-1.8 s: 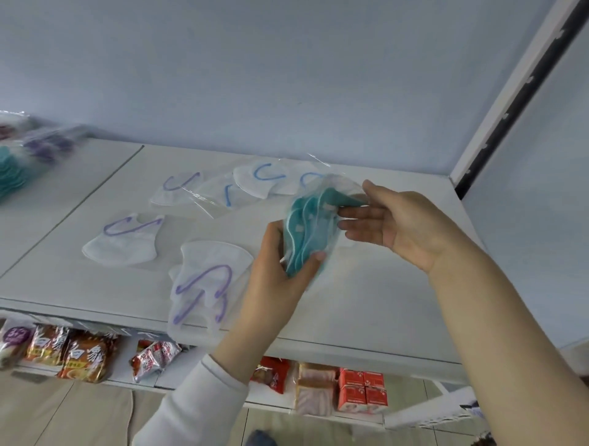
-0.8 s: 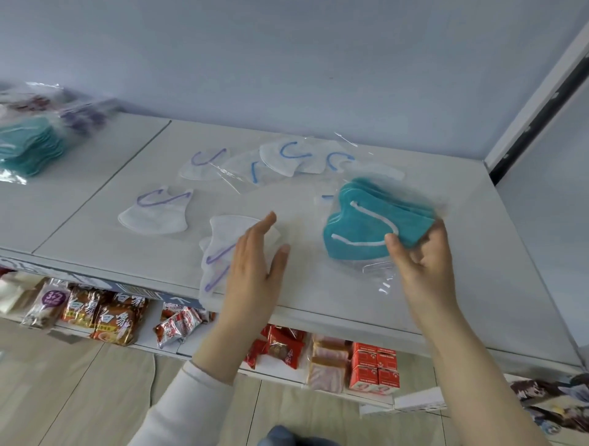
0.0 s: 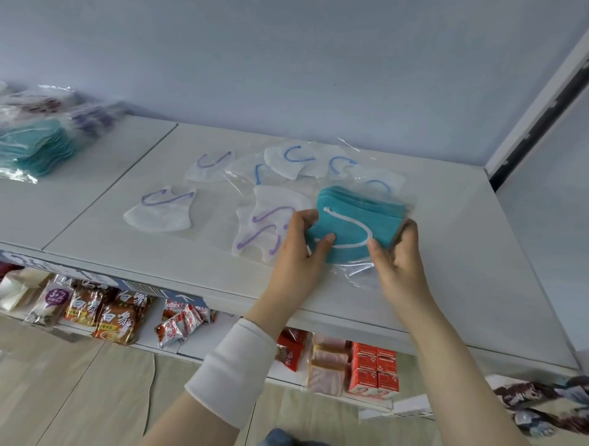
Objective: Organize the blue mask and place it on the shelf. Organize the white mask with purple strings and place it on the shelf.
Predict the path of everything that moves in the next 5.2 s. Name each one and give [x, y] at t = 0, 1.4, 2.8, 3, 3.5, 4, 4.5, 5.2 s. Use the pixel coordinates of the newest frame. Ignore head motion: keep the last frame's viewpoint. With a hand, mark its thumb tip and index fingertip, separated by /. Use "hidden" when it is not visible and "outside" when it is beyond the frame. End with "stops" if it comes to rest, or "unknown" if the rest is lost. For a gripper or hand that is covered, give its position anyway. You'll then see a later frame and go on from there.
stack of teal masks: [357, 225] outside outside outside outside [31, 129] [34, 135] [34, 135]
left hand: [331, 233]/[324, 215] outside outside outside outside [20, 113]/[30, 105] [5, 79]/[17, 64] [168, 212]/[177, 192]
right hand: [366, 236]/[377, 216] outside outside outside outside/[0, 96] [31, 135]/[48, 148] [40, 129]/[72, 142] [174, 227]/[203, 215]

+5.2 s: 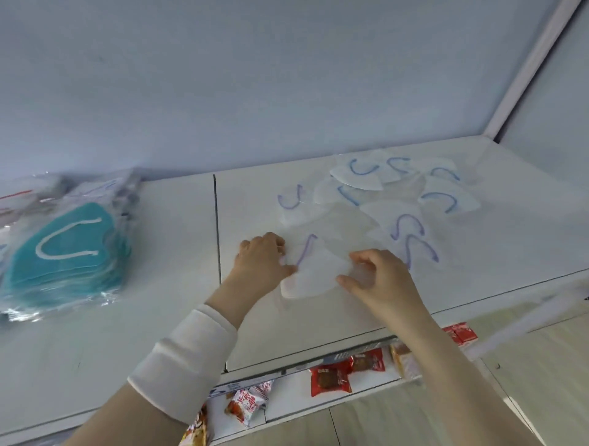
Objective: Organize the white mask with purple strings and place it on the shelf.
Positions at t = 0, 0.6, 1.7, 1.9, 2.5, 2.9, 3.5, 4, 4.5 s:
white mask with purple strings: [315, 269] [382, 229] [351, 204] [336, 206] [337, 210] [378, 201] [354, 202] hidden hidden
white mask with purple strings: [396, 221] hidden [380, 223] [377, 221] [456, 173] [434, 193] [368, 202] [303, 217] hidden
white mask with purple strings: [416, 250] [416, 250] [416, 250] [416, 250] [416, 250] [416, 250] [416, 250] [415, 227] [389, 193]
left hand: [294, 267]/[280, 243] [334, 224]/[359, 188] [345, 219]/[341, 204] [324, 221]/[327, 202] [319, 215]/[324, 203] [356, 206]/[361, 195] [365, 202]/[361, 195] [304, 218]/[307, 206] [345, 205]/[357, 195]
right hand: [335, 276]/[347, 252] [413, 222]/[406, 209] [394, 224]/[389, 177] [391, 225]/[389, 177] [473, 165]/[472, 157] [458, 164]/[455, 162] [426, 188]/[381, 189] [414, 227]/[430, 217] [403, 213]/[390, 206]

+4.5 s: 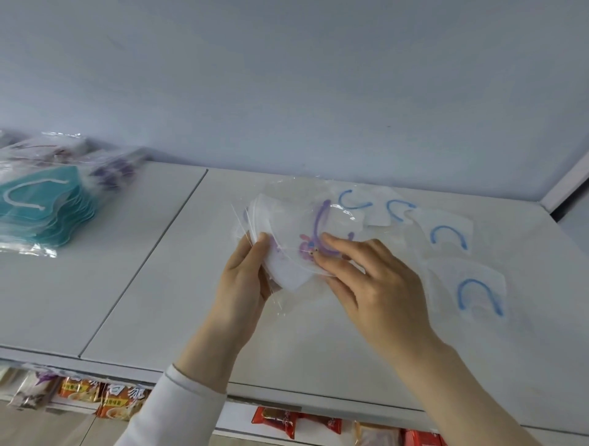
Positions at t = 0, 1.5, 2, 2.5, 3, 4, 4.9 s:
white mask with purple strings: [302, 235] [143, 227] [264, 232] [330, 245] hidden hidden hidden
white mask with purple strings: hidden [280, 194] [352, 201] [376, 253] [389, 254] [215, 219] [214, 197]
white mask with blue strings: [355, 201] [355, 201] [355, 201] [355, 201] [355, 201] [324, 210] [305, 230]
left hand: [266, 234]/[285, 226] [131, 226]/[133, 214] [256, 228]/[261, 216] [324, 240]/[333, 239] [389, 249]/[381, 238] [206, 217]/[206, 207] [202, 192]/[200, 179]
right hand: [323, 263]/[318, 250] [305, 179]/[300, 186] [360, 208]/[362, 203] [372, 256]/[425, 193] [421, 263]/[418, 277] [313, 245]/[307, 224] [224, 306]/[217, 273]

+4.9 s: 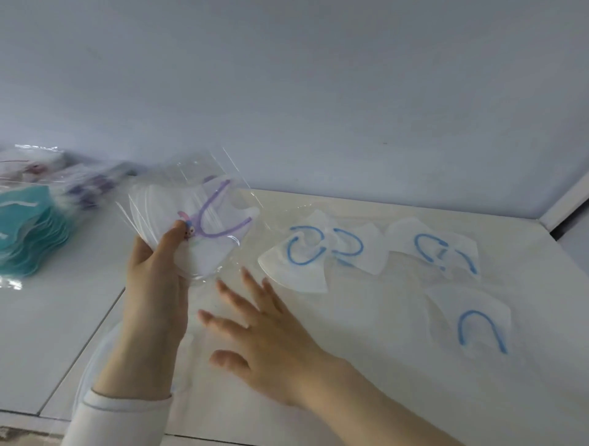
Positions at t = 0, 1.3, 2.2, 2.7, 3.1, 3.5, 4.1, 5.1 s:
white mask with purple strings: [198, 225] [390, 330] outside outside outside outside outside [81, 177]
left hand: [184, 221]/[181, 208] [384, 335]/[373, 328] outside unknown
right hand: [208, 349]/[201, 306] [406, 337]/[417, 323] outside outside outside outside outside [84, 174]/[118, 179]

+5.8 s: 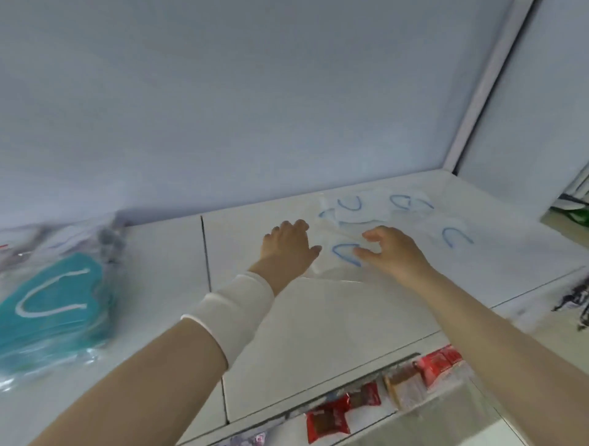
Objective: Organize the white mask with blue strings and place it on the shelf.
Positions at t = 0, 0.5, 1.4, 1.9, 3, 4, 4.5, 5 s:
white mask with blue strings: [341, 256] [353, 259] [396, 250] [417, 254] [435, 225] hidden hidden hidden
white mask with blue strings: [451, 235] [451, 235] [454, 230] [491, 203] [453, 226] [412, 226] [375, 218] [382, 214]
white mask with blue strings: [419, 202] [419, 202] [419, 202] [419, 202] [419, 202] [419, 202] [424, 213] [454, 218]
left hand: [319, 244]/[303, 223] [345, 267]/[321, 238] [382, 250]/[393, 239] [394, 244]/[413, 241] [408, 225]/[421, 215] [406, 229]/[399, 227] [370, 222]/[365, 216] [378, 217]/[371, 212]
right hand: [351, 250]/[361, 234] [373, 260]/[380, 241] [456, 237]/[466, 216] [495, 199]/[503, 193] [453, 232]/[462, 231] [426, 216]/[429, 202] [424, 212]/[424, 196] [462, 217]/[463, 221]

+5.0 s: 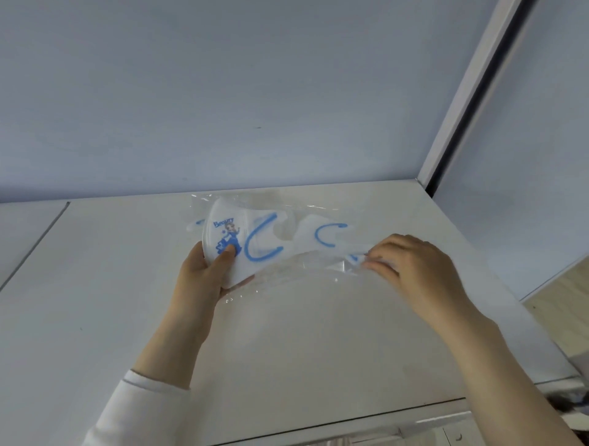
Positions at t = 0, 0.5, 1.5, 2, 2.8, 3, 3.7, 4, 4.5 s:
white mask with blue strings: [245, 239] [241, 254] hidden hidden hidden hidden hidden hidden hidden
white mask with blue strings: [361, 259] [370, 253] [198, 254] [214, 254] hidden hidden hidden hidden hidden
white mask with blue strings: [324, 234] [324, 234] [311, 248] [352, 232] [115, 266] [107, 269] [106, 268] [103, 274] [154, 272]
white mask with blue strings: [242, 226] [242, 226] [242, 226] [242, 226] [249, 227] [249, 230] [251, 240] [258, 237] [294, 234]
left hand: [232, 244]/[235, 233] [229, 258]/[230, 250] [195, 265]/[191, 248] [207, 262]/[205, 246] [127, 276]/[125, 257] [117, 284]/[114, 265] [122, 280]/[116, 262] [127, 282]/[117, 266] [168, 281]/[165, 256]
right hand: [360, 263]/[368, 267] [398, 214]/[391, 217] [309, 276]/[325, 238] [396, 203]/[395, 210] [261, 254]/[278, 212] [261, 250]/[266, 228] [250, 262]/[254, 228] [256, 250]/[257, 240] [334, 211]/[307, 213]

